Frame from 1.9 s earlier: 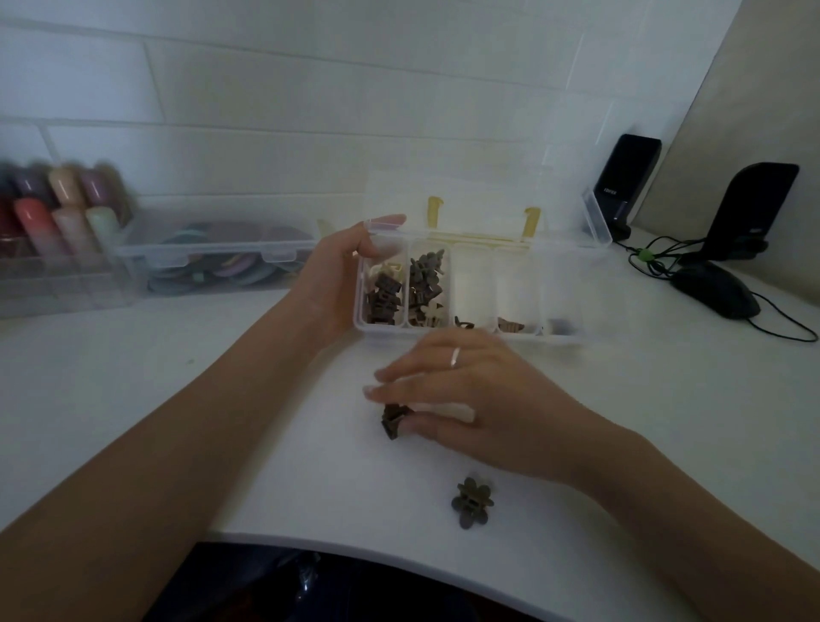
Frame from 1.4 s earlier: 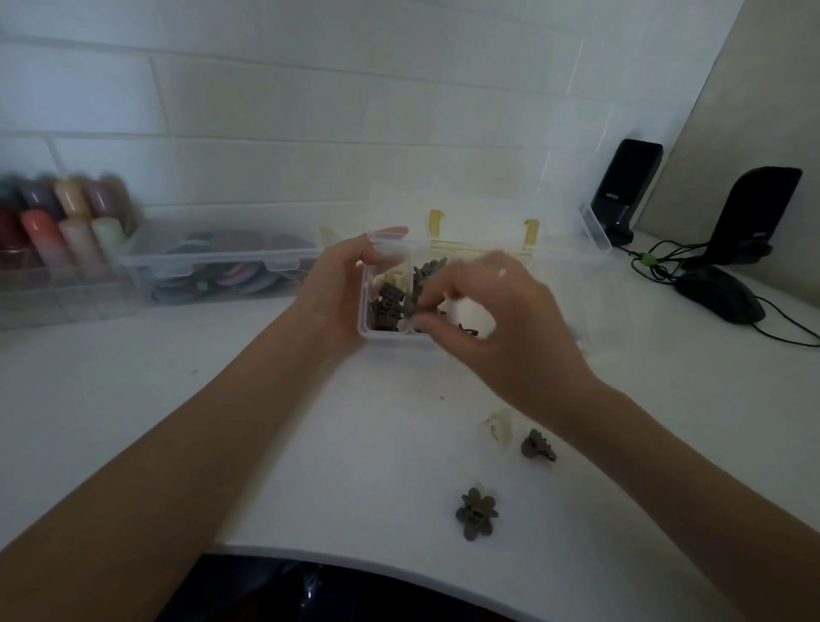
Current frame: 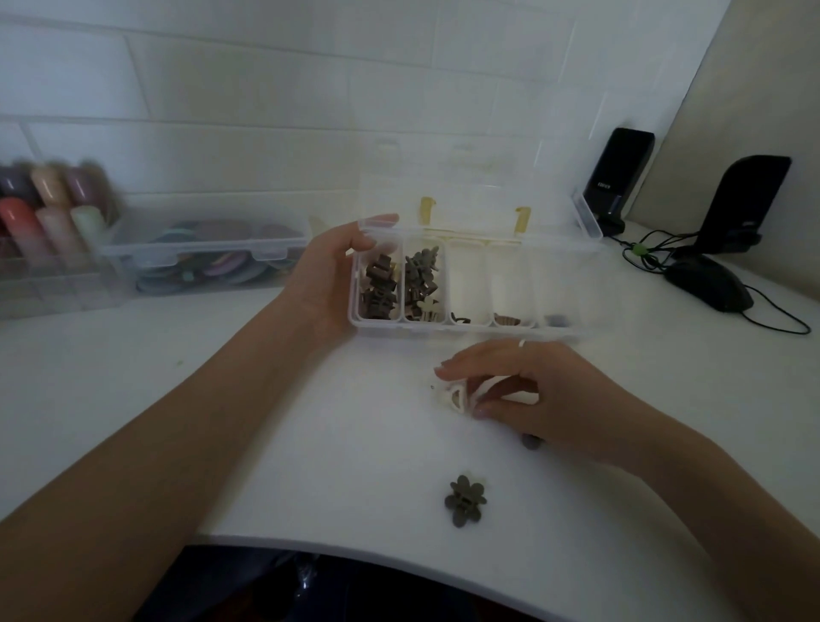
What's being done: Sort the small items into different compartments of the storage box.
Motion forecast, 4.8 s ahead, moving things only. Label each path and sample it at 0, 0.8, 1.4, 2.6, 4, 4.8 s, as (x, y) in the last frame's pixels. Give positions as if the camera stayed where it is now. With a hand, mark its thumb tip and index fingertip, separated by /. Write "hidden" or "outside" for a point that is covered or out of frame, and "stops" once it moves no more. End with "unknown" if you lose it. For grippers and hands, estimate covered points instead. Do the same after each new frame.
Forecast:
clear storage box with yellow handle: (469, 278) (468, 279) (468, 278) (467, 274) (449, 275) (454, 267)
white hair clip: (452, 395) (449, 391) (449, 391) (533, 256) (491, 290) (432, 310)
left hand: (377, 249)/(404, 223) (375, 250)/(404, 225) (374, 250)/(403, 225) (378, 248)/(407, 219) (341, 246)/(383, 212) (350, 247)/(386, 215)
right hand: (474, 407)/(438, 377) (455, 398)/(460, 388) (454, 398)/(431, 377) (530, 271)/(544, 269) (498, 307)/(499, 303) (447, 302)/(441, 305)

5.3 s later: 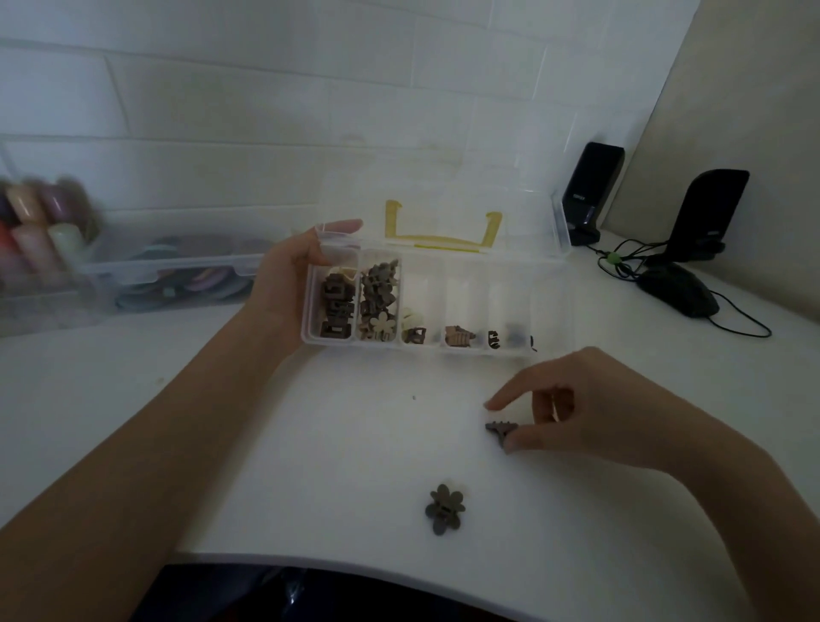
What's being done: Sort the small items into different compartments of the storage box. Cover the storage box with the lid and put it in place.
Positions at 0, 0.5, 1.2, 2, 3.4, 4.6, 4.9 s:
clear storage box with yellow handle: (433, 285) (434, 285) (433, 286) (435, 284) (456, 279) (454, 305) (445, 310)
small brown claw clip: (501, 432) (507, 355) (504, 317) (495, 323) hidden hidden hidden
brown flower hair clip: (445, 508) (445, 508) (445, 508) (445, 508) (405, 297) hidden hidden
left hand: (331, 263)/(367, 232) (331, 263)/(367, 231) (331, 264)/(368, 231) (333, 260)/(367, 231) (360, 254)/(387, 236) (332, 263)/(357, 247) (346, 262)/(361, 254)
right hand: (497, 448)/(482, 410) (493, 376)/(495, 348) (508, 315)/(498, 312) (462, 455)/(427, 402) (411, 307)/(397, 286) (572, 252)/(548, 252) (574, 247)/(537, 253)

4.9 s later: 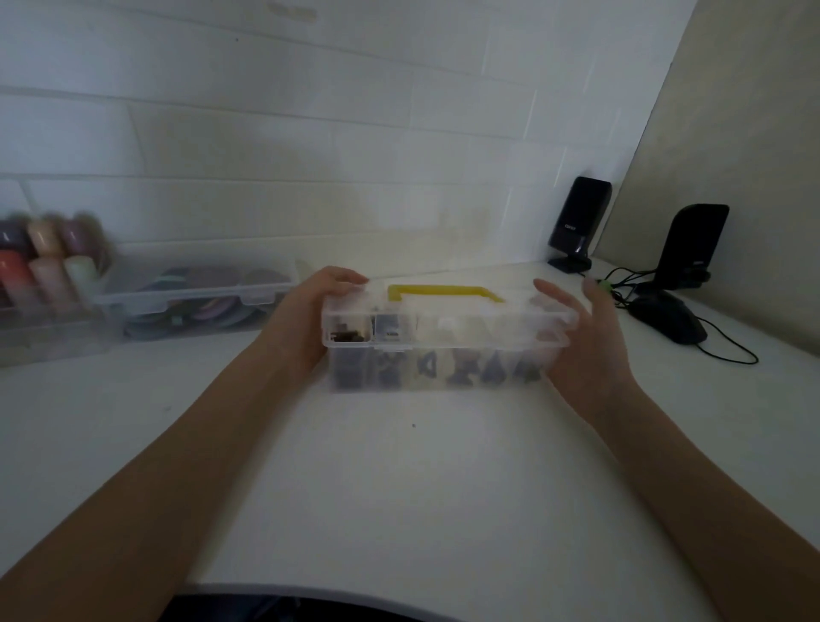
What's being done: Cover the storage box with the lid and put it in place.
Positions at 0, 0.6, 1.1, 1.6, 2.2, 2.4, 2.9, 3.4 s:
clear storage box with yellow handle: (443, 339) (435, 338) (442, 340) (443, 336) (412, 299) (390, 286) (375, 271) (371, 268)
left hand: (349, 293)/(363, 286) (339, 281)/(364, 263) (399, 354)/(391, 295) (398, 347)/(392, 292) (355, 316)/(382, 286) (338, 308)/(359, 282) (322, 293)/(351, 255) (313, 289)/(328, 256)
right hand: (566, 280)/(531, 284) (542, 303)/(517, 310) (498, 348)/(524, 308) (501, 339)/(532, 309) (452, 314)/(462, 265) (424, 302)/(437, 256) (406, 292)/(427, 242) (417, 276)/(437, 234)

